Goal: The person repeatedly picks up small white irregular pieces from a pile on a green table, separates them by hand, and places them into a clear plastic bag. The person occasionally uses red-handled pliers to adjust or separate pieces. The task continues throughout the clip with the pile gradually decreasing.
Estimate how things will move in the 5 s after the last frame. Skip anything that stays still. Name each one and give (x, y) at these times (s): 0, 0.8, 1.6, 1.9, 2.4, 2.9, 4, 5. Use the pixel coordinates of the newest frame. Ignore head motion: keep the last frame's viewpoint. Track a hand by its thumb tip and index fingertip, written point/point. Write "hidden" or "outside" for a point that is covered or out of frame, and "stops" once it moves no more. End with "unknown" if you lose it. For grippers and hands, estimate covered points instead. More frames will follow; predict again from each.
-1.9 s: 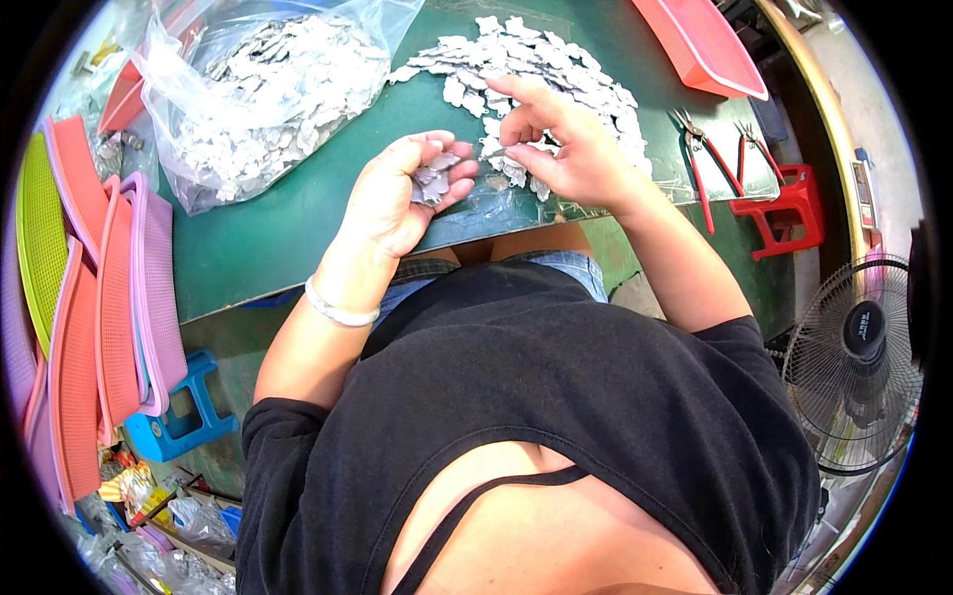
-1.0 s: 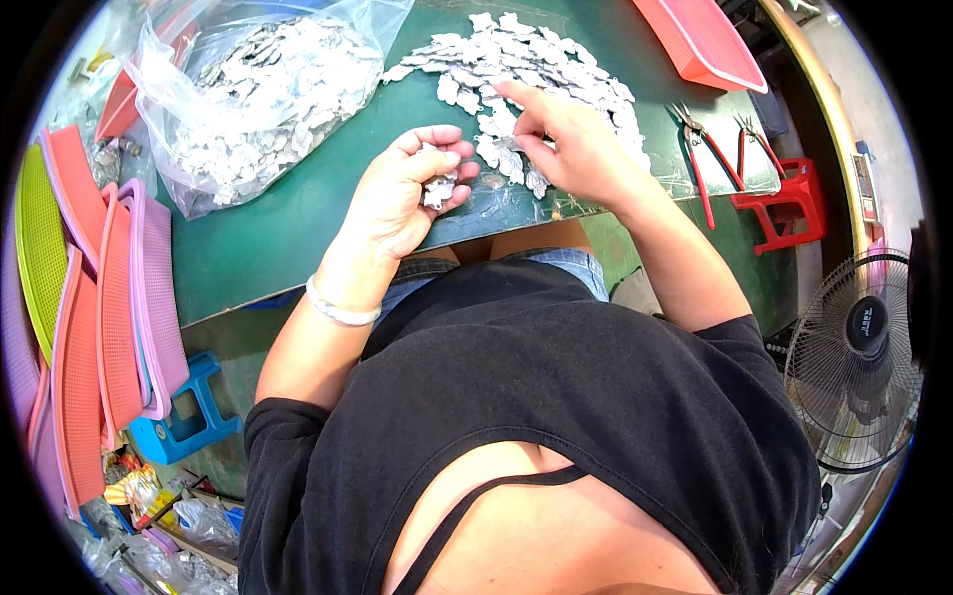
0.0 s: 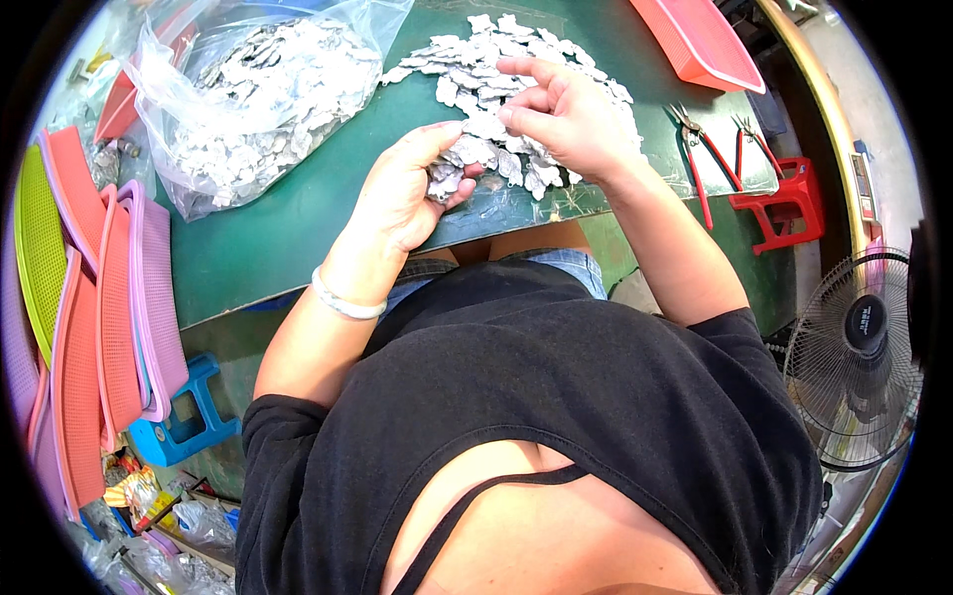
handful of small white pieces: (448, 173) (427, 168) (423, 169) (432, 169) (433, 166) (431, 168) (419, 140) hidden
left hand: (452, 130)/(459, 131) (427, 124)/(435, 122) (421, 136)/(429, 124) (437, 126)/(443, 128) (422, 125)/(439, 123) (424, 128)/(435, 126) (424, 89)/(418, 90) (536, 151)/(532, 140)
right hand: (505, 118)/(499, 76) (499, 114)/(487, 75) (504, 136)/(474, 82) (495, 132)/(476, 76) (521, 166)/(490, 106) (519, 187)/(477, 128) (550, 107)/(541, 65) (606, 153)/(602, 91)

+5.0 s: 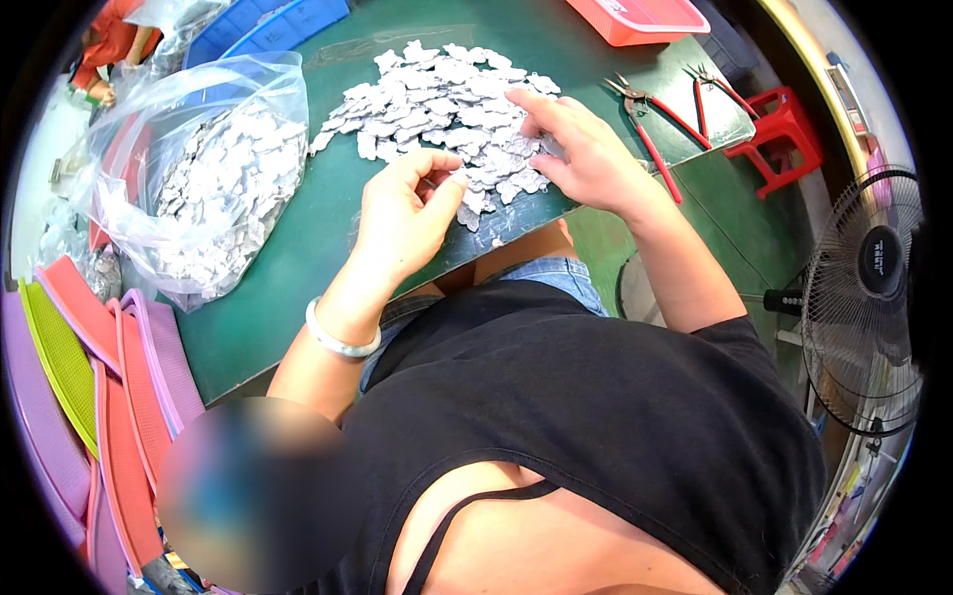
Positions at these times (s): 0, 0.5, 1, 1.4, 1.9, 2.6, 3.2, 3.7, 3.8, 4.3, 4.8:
handful of small white pieces: hidden hidden (447, 157) (442, 171) (440, 166) (442, 162) (425, 189) (420, 202) (420, 205) (425, 204) (418, 208)
left hand: (461, 182)/(457, 170) (480, 150)/(477, 143) (437, 151)/(436, 149) (449, 160)/(448, 142) (452, 154)/(452, 153) (446, 152)/(450, 152) (431, 163)/(433, 153) (430, 166)/(429, 162) (436, 168)/(435, 164) (438, 170)/(437, 170) (429, 174)/(428, 162)
right hand: (541, 157)/(512, 96) (512, 137)/(495, 80) (522, 166)/(488, 122) (521, 152)/(492, 111) (513, 163)/(477, 124) (515, 141)/(490, 88) (499, 164)/(464, 121) (497, 171)/(456, 139) (496, 165)/(459, 130) (485, 164)/(457, 111) (486, 160)/(464, 113)

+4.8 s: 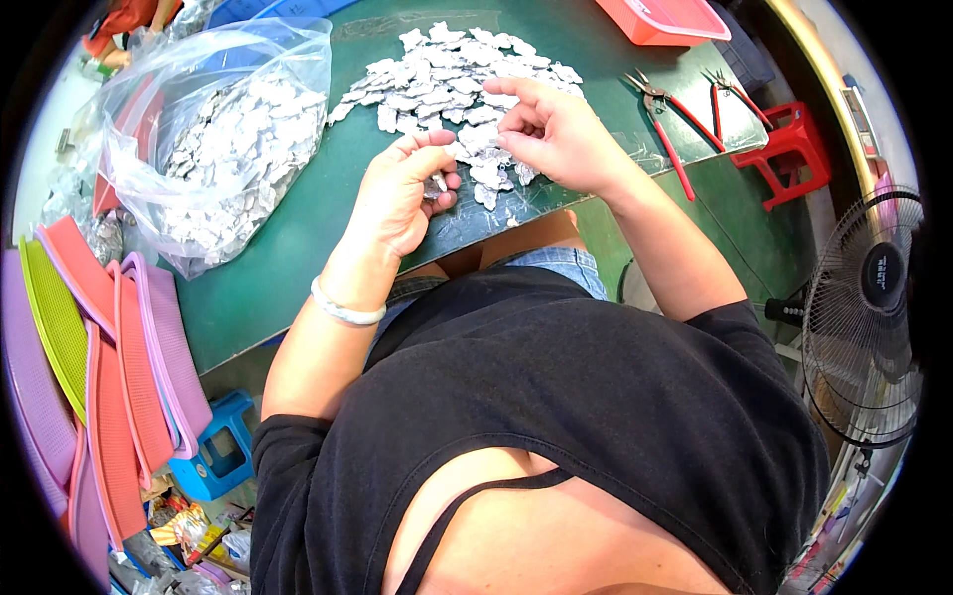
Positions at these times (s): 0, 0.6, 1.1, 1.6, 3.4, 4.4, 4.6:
handful of small white pieces: (435, 183) (419, 177) (448, 192) (422, 180) (430, 190) (433, 183) (374, 164)
left hand: (449, 150)/(448, 139) (421, 142)/(425, 132) (469, 159)/(467, 163) (423, 157)/(427, 140) (437, 152)/(438, 154) (436, 146)/(439, 142) (376, 127)/(371, 123)
right hand: (506, 141)/(487, 94) (500, 160)/(475, 107) (494, 141)/(475, 103) (508, 177)/(467, 133) (501, 194)/(473, 134) (472, 133)/(457, 81) (484, 129)/(462, 84)

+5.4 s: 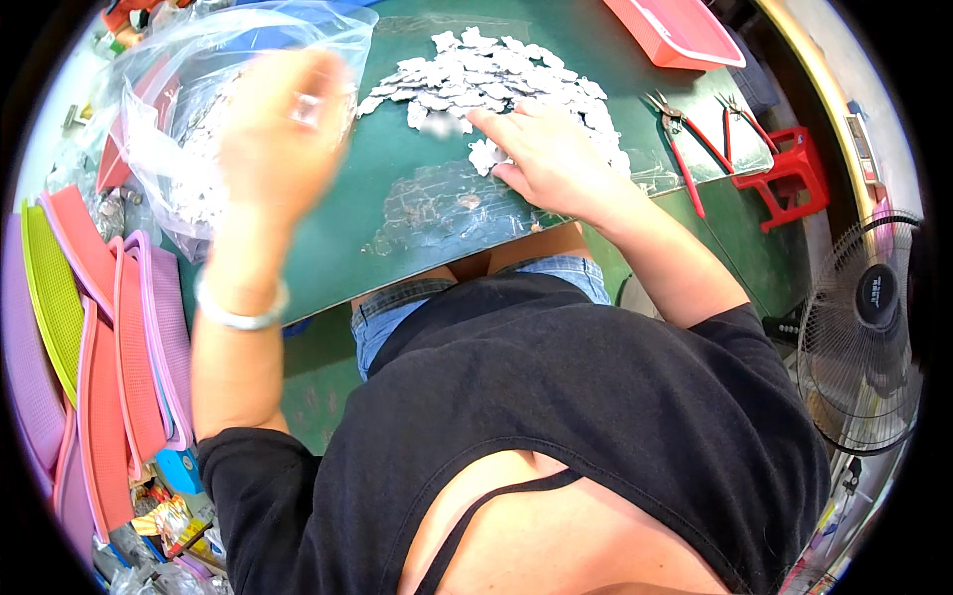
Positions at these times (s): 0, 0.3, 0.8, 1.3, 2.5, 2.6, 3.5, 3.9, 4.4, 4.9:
handful of small white pieces: hidden hidden (456, 139) (447, 166) (449, 173) (445, 168) (458, 171) (443, 174) (400, 203) (441, 198)
left hand: (349, 78)/(334, 67) (478, 163)/(459, 144) (459, 133)/(450, 127) (442, 119)/(458, 135) (455, 140)/(465, 141) (446, 136)/(454, 134) (477, 141)/(467, 129) (451, 139)/(447, 142) (408, 159)/(412, 155) (456, 159)/(459, 151)
right hand: (507, 161)/(476, 114) (505, 161)/(474, 109) (507, 133)/(493, 88) (520, 129)/(505, 80) (517, 130)/(491, 87) (516, 123)/(494, 81) (514, 134)/(496, 90) (492, 84)/(468, 52) (457, 21)/(436, 2) (536, 125)/(519, 87)

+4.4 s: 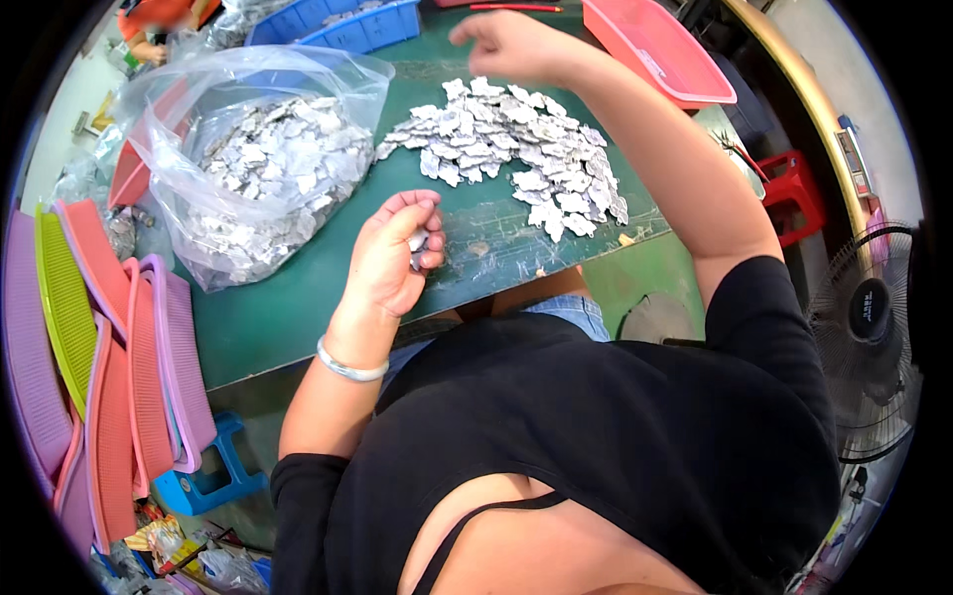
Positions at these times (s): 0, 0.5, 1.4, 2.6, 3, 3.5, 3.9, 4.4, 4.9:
handful of small white pieces: (418, 245) (457, 242) (476, 236) (486, 233) (476, 226) (461, 234) (325, 174) hidden hidden
small white flat piece: hidden hidden hidden (532, 226) (527, 201) (415, 1) hidden hidden hidden
left hand: (427, 204)/(431, 200) (472, 206)/(475, 197) (485, 204)/(485, 198) (499, 242)/(484, 235) (490, 224)/(496, 206) (473, 213)/(480, 205) (323, 139)/(332, 111) (435, 147)/(436, 122) (552, 233)/(541, 216)
right hand: (476, 69)/(456, 48) (546, 174)/(531, 137) (541, 188)/(533, 142) (547, 223)/(518, 189) (540, 196)/(528, 158) outside (528, 101)/(506, 72) (607, 231)/(591, 196) (589, 232)/(585, 196)

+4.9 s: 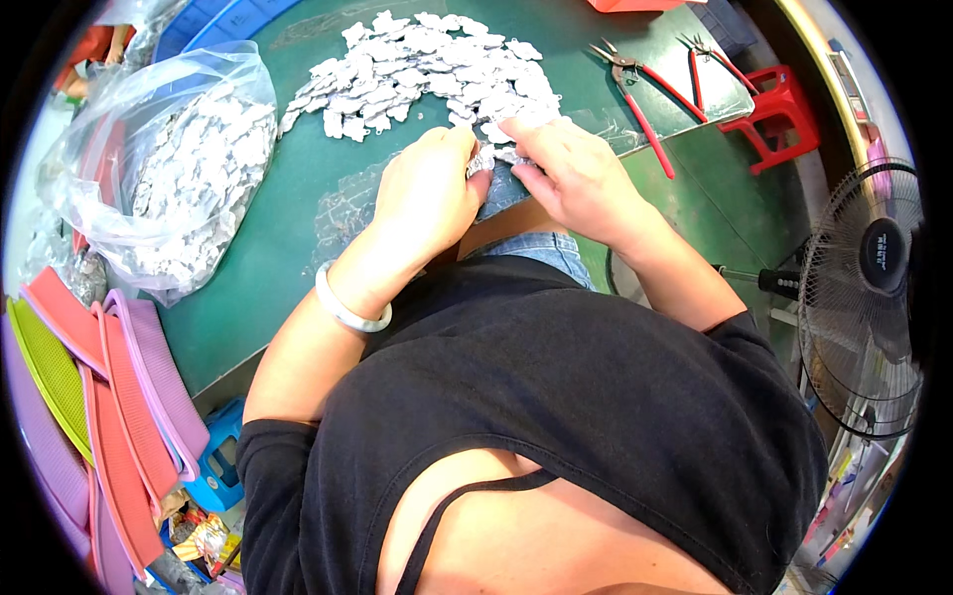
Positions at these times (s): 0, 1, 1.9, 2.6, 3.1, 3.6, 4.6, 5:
handful of small white pieces: (479, 161) (477, 168) (460, 179) (441, 162) (455, 163) (442, 176) (448, 168) (451, 174)
left hand: (483, 172)/(468, 154) (457, 141)/(478, 146) (481, 141)/(485, 138) (447, 143)/(453, 131) (456, 139)/(453, 141) (453, 145)/(459, 135) (443, 140)/(448, 135) (463, 143)/(457, 138)
right hand: (527, 162)/(510, 122) (519, 156)/(493, 117) (545, 120)/(544, 75) (523, 132)/(511, 86) (560, 137)/(549, 87) (541, 160)/(523, 105) (532, 158)/(511, 116) (528, 164)/(509, 119)

